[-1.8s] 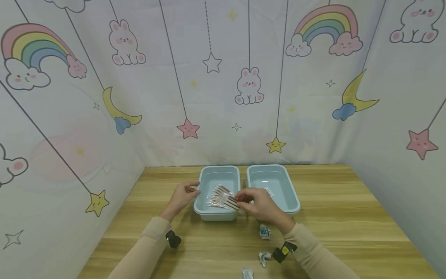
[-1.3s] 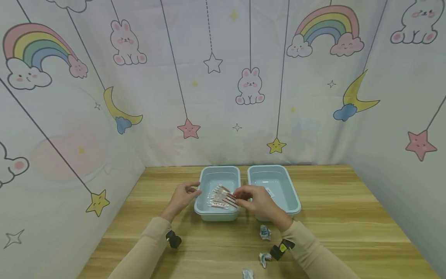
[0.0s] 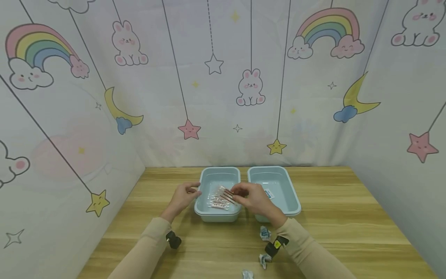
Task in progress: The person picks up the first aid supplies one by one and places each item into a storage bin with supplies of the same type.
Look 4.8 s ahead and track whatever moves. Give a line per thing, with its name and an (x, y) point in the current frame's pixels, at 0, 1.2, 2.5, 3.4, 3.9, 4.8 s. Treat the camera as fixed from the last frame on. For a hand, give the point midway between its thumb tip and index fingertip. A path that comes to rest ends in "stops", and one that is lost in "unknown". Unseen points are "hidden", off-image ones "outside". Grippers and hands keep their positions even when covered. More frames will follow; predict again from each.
right hand: (228, 193) (231, 187) (259, 176) (275, 178) (281, 180) (286, 186)

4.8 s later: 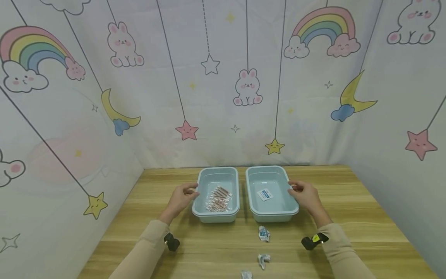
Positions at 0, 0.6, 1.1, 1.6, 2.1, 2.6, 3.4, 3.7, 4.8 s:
left hand: (195, 188) (195, 187) (206, 186) (230, 211) (239, 245) (244, 258) (246, 265) (246, 268) (241, 277)

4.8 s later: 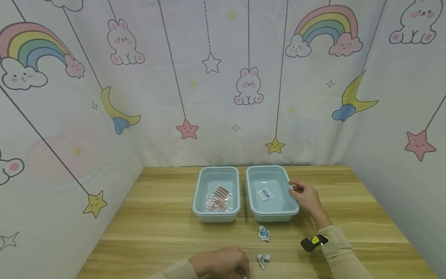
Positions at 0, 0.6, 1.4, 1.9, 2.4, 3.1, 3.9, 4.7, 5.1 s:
flat white and blue wipe packet: (245, 277) (246, 274) (247, 268) (248, 263) (249, 259) (250, 249) (252, 240) (252, 234) (253, 228)
left hand: (241, 276) (243, 274) (244, 262) (246, 256) (246, 252) (247, 243) (249, 235) (249, 230) (250, 225)

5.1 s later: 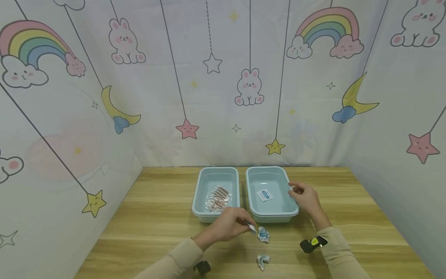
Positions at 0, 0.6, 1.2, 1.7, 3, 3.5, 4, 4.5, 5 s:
flat white and blue wipe packet: (253, 229) (254, 221) (253, 215) (252, 211) (253, 202) (256, 200) (257, 198) (269, 201) (269, 201)
left hand: (249, 226) (250, 218) (249, 212) (249, 209) (250, 200) (250, 199) (253, 195) stops

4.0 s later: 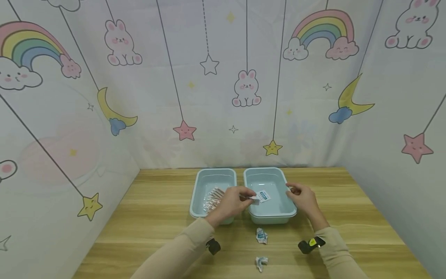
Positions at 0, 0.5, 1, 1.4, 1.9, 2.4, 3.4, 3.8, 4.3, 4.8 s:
flat white and blue wipe packet: (255, 199) (266, 202) stops
left hand: (250, 197) (251, 197) (251, 198) (252, 198) (252, 203) (253, 209) (255, 221) (255, 223) (256, 226) (257, 235)

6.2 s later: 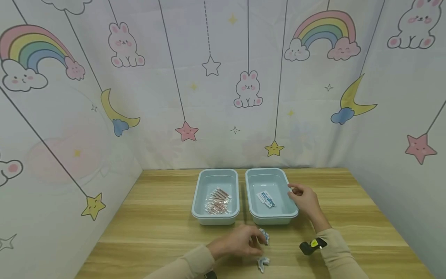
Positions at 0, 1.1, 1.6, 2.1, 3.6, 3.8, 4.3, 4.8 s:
crumpled white and blue wipe packet: (263, 263) (268, 266) (268, 266) (269, 266) (268, 263) (268, 258) (269, 252) (269, 246)
left hand: (259, 247) (260, 256) (262, 261) (263, 263) (263, 259) (264, 256) (264, 250) (264, 244)

